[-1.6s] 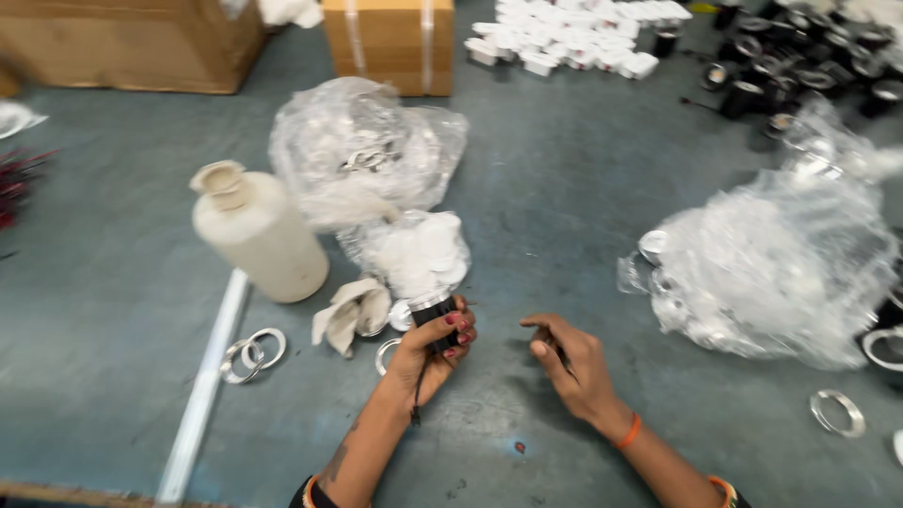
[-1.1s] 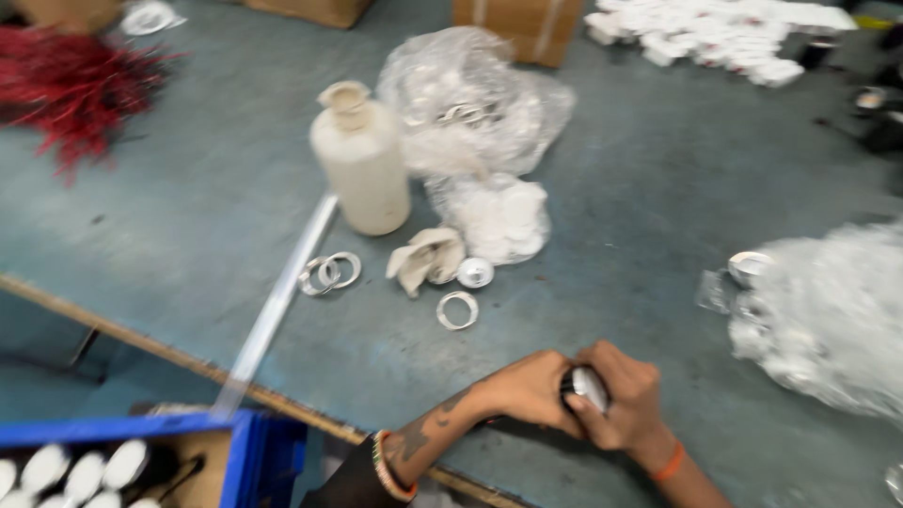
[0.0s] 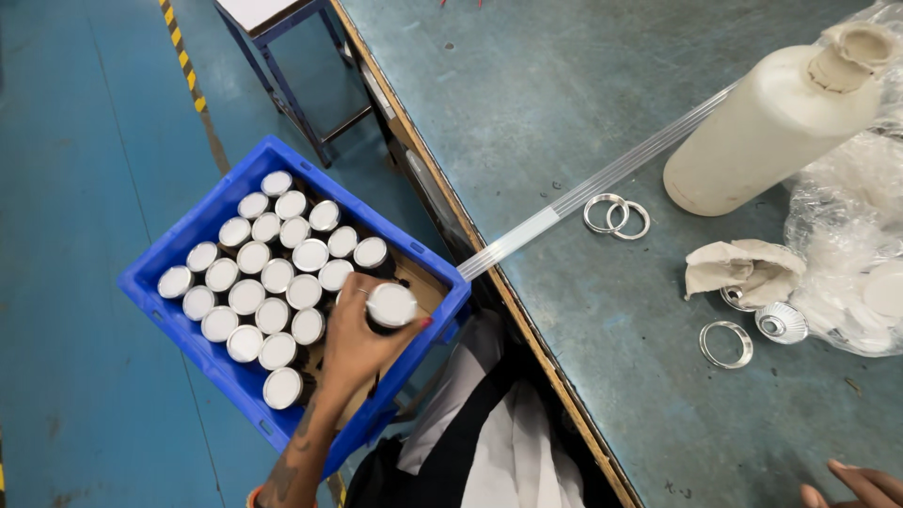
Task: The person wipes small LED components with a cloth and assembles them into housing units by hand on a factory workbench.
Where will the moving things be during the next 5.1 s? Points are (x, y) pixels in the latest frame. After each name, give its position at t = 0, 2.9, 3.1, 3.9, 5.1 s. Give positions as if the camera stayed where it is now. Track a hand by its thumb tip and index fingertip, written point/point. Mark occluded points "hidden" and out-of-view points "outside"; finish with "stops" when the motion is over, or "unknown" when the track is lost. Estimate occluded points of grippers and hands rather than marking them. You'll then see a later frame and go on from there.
off-white wiping cloth: (745, 271) (745, 271) (745, 271) (745, 271) outside

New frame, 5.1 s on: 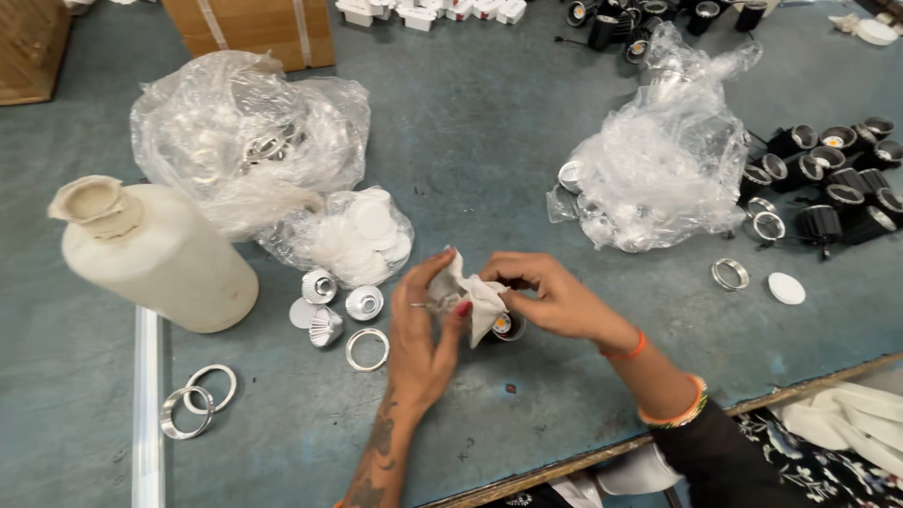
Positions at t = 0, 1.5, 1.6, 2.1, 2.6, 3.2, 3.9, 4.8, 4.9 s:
off-white wiping cloth: (468, 296) (496, 315) (501, 295) (486, 330) (496, 336) (528, 332) (533, 325) (594, 320) (583, 316)
left hand: (462, 303)/(450, 262) (463, 299)/(453, 284) (471, 311)/(455, 280) (456, 307)/(456, 305) (460, 306)/(461, 304) (514, 332)/(506, 324) (500, 349)/(495, 295) (492, 349)/(496, 302) (492, 348)/(494, 301)
right hand: (498, 298)/(476, 292) (509, 317)/(491, 292) (513, 302)/(500, 280) (528, 301)/(533, 279) (521, 325)/(505, 337) (559, 323)/(529, 320) (535, 352)/(513, 320) (595, 315)/(576, 292) (594, 318)/(571, 292)

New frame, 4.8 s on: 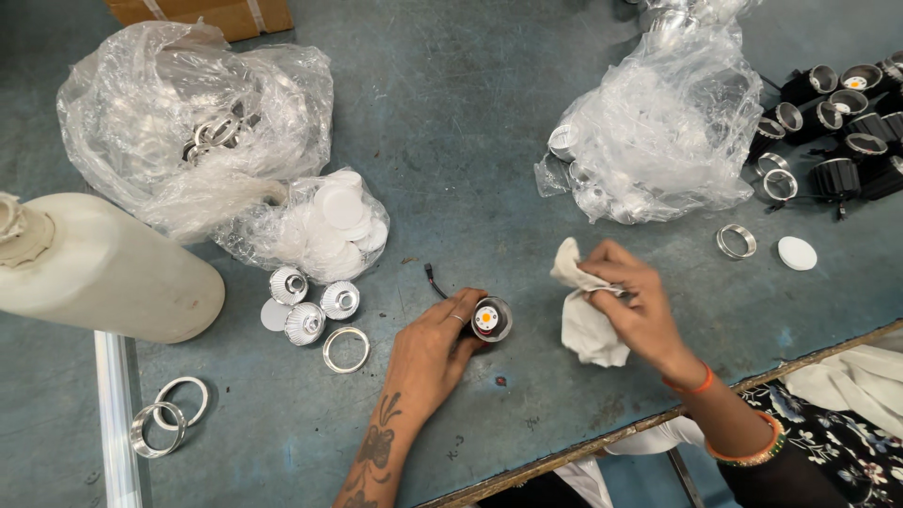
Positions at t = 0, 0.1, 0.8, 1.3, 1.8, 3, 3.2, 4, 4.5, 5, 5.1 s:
black LED housing with yellow chip: (487, 319) (486, 318) (491, 321) (490, 324) (491, 328) (466, 333) (469, 311) stops
off-white wiping cloth: (587, 308) (575, 304) (508, 318) (550, 321) (515, 257) (453, 268) stops
silver reflector cup: (339, 299) (339, 299) (339, 299) (339, 299) (339, 299) (335, 304) (411, 239) (477, 307) (487, 301) (484, 309) (483, 311)
left hand: (479, 343)/(480, 294) (478, 343)/(478, 292) (484, 342)/(483, 295) (484, 346)/(481, 297) (490, 347)/(483, 296) (469, 337)/(463, 302) (467, 339)/(458, 286) stops
right hand: (588, 301)/(567, 276) (587, 305)/(562, 278) (542, 332)/(512, 318) (566, 309)/(531, 294) (527, 284)/(513, 249) (364, 301)/(360, 298) (428, 269)/(424, 255) (499, 331)/(492, 322) (501, 329)/(468, 284) (496, 336)/(469, 292) (495, 337)/(467, 296)

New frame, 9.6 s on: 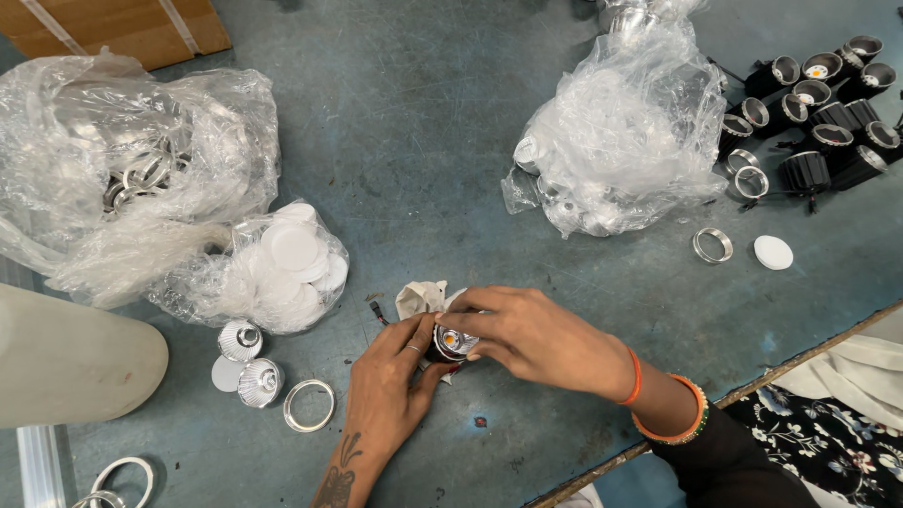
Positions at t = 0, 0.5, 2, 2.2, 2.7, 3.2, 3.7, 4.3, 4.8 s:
black LED housing with yellow chip: (449, 343) (447, 342) (457, 355) (454, 373) (443, 339) stops
silver reflector cup: (459, 337) (455, 338) (500, 252) (501, 243) (495, 297) (471, 324) (457, 337) stops
left hand: (449, 368)/(434, 316) (449, 367)/(431, 316) (436, 371)/(443, 332) (438, 381)/(453, 360) (437, 365)/(428, 310) stops
right hand: (470, 356)/(438, 321) (468, 354)/(441, 324) (513, 276)/(501, 226) (515, 268)/(507, 218) (514, 322)/(489, 267) (493, 349)/(456, 316) (474, 359)/(440, 322) (475, 358)/(445, 322) (468, 359)/(445, 329)

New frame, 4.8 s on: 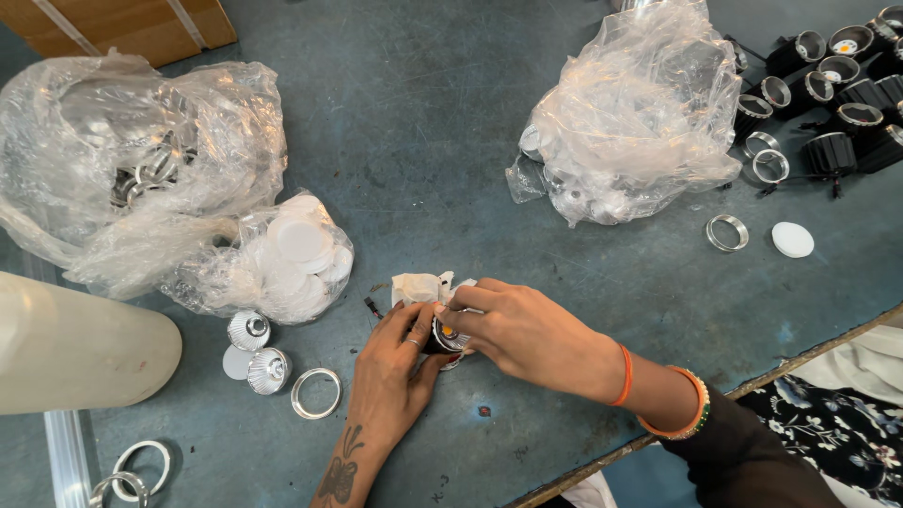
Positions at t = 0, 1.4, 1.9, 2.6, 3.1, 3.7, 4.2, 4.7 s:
black LED housing with yellow chip: (447, 334) (448, 333) (450, 337) (439, 330) (365, 325) (422, 335) (431, 337) (427, 350)
silver reflector cup: (454, 330) (448, 341) (457, 334) (444, 324) (363, 321) (426, 330) (437, 330) (432, 346)
silver metal ring: (316, 394) (316, 394) (316, 394) (340, 288) (563, 258) (537, 311) hidden hidden
white diffuser disc: (301, 238) (301, 238) (301, 238) (301, 238) (301, 238) (301, 238) (300, 240) (337, 231)
left hand: (448, 359)/(433, 302) (450, 361)/(436, 310) (456, 367)/(437, 308) (451, 355)/(427, 304) (394, 342)/(351, 300) (433, 360)/(416, 310) (439, 364)/(418, 308) (431, 360)/(409, 313)
right hand: (466, 350)/(443, 321) (447, 348)/(421, 311) (315, 287)/(300, 277) (345, 355)/(299, 285) (536, 299)/(554, 250) (500, 324)/(498, 273) (290, 266)/(278, 229) (338, 238)/(340, 233)

